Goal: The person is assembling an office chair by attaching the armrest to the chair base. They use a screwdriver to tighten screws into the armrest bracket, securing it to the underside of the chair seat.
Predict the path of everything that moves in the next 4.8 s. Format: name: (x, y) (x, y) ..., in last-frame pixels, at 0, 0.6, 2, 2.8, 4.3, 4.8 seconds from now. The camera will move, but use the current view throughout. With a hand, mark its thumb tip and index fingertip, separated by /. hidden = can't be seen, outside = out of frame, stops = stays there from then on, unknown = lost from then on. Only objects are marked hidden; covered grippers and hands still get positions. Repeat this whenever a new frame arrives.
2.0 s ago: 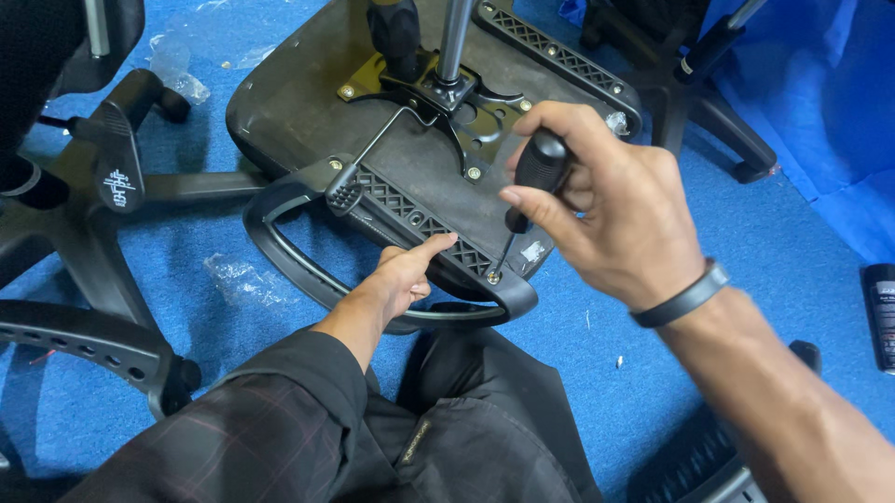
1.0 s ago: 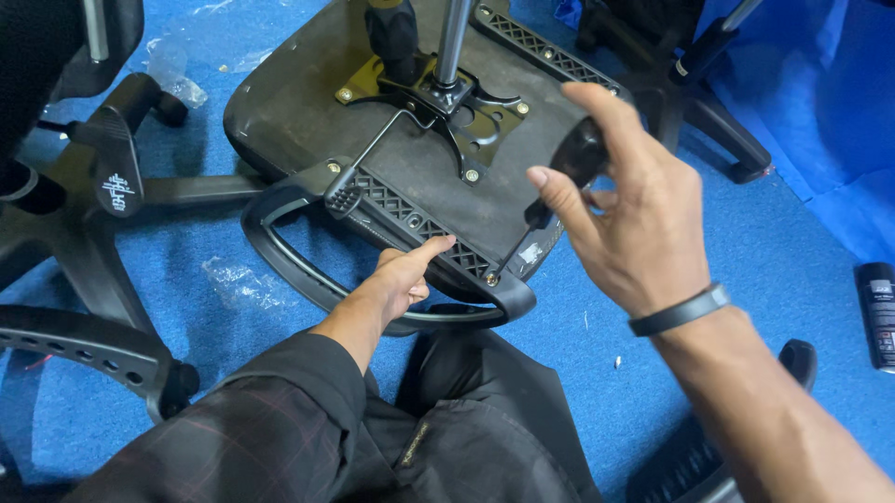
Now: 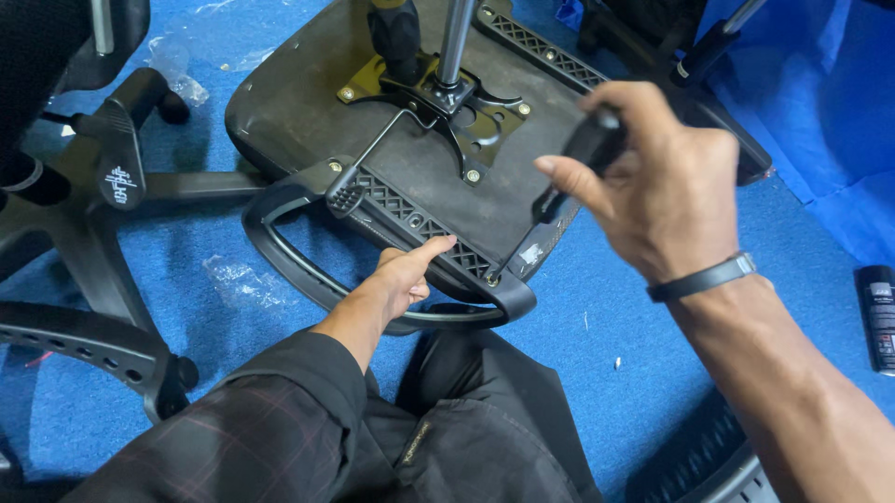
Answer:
black-handled screwdriver: (571, 175) (555, 190) (574, 205) (537, 200) (551, 186) (541, 192)
right hand: (546, 170)/(592, 111) (532, 183)/(556, 112) (584, 211)/(578, 166) (497, 207)/(522, 132) (520, 197)/(546, 100) (535, 210)/(515, 116)

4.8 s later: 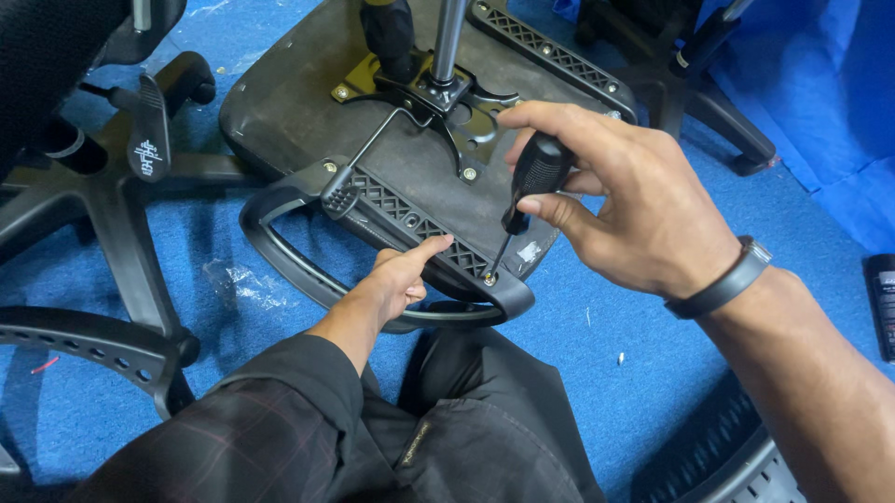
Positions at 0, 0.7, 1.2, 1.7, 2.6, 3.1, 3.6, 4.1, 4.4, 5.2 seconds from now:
black-handled screwdriver: (530, 189) (543, 190) (574, 179) (535, 202) (542, 191) (550, 200) (568, 208) (565, 206) (571, 192) (547, 193)
right hand: (525, 208)/(502, 111) (519, 201)/(546, 121) (548, 168)/(597, 120) (522, 227)/(509, 165) (518, 204)/(543, 152) (530, 225)/(533, 149) (552, 247)/(541, 216) (550, 235)/(553, 204) (560, 207)/(555, 168) (540, 210)/(531, 160)

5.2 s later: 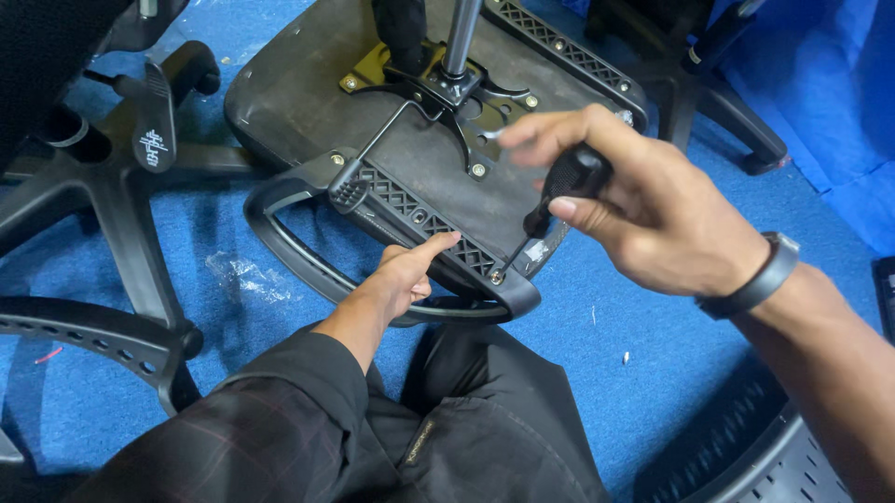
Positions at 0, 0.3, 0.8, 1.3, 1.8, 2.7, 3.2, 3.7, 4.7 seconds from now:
black-handled screwdriver: (559, 193) (575, 191) (549, 190) (548, 186) (538, 208) (565, 259) (492, 239) (499, 236) (488, 266)
handful of metal screws: hidden hidden hidden hidden hidden (410, 296) (434, 245) (431, 236) hidden
metal screw: hidden hidden hidden hidden hidden hidden hidden (456, 228) (455, 280)
left hand: (455, 237)/(428, 260) (454, 237)/(428, 259) (455, 237)/(432, 259) (454, 237)/(435, 259) (452, 238)/(434, 259) (414, 256)/(427, 249) (440, 201)/(467, 179) (407, 188)/(468, 173) (343, 236)/(370, 260)
right hand: (552, 210)/(543, 158) (557, 191)/(585, 151) (547, 200)/(538, 150) (527, 203)/(534, 108) (516, 203)/(564, 165) (513, 249)/(537, 239) (449, 244)/(466, 226) (460, 237)/(464, 226) (471, 279)/(472, 276)

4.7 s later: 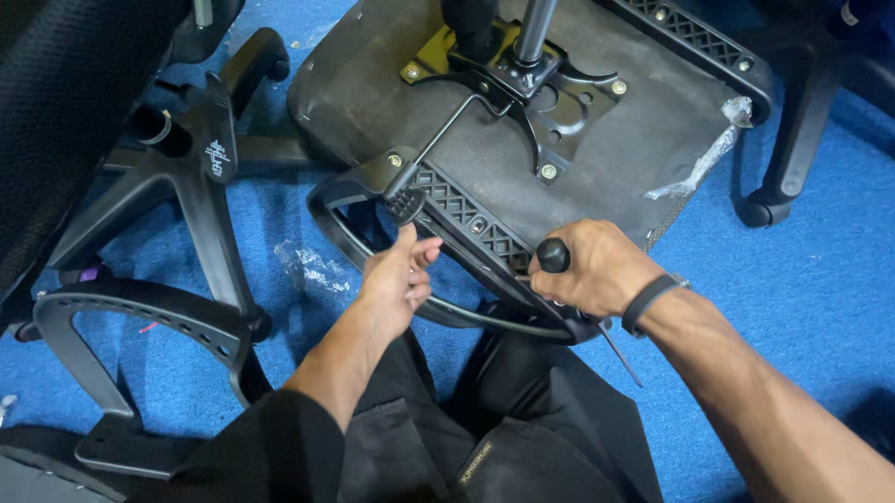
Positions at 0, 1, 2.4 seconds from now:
black-handled screwdriver: (562, 265) (597, 227) (526, 209)
metal screw: (523, 278) (552, 227) (470, 220)
left hand: (408, 222)/(435, 245) (435, 178)/(414, 221) (428, 177)/(417, 219)
right hand: (541, 279)/(542, 274) (567, 226)/(561, 226) (481, 212)/(477, 212)

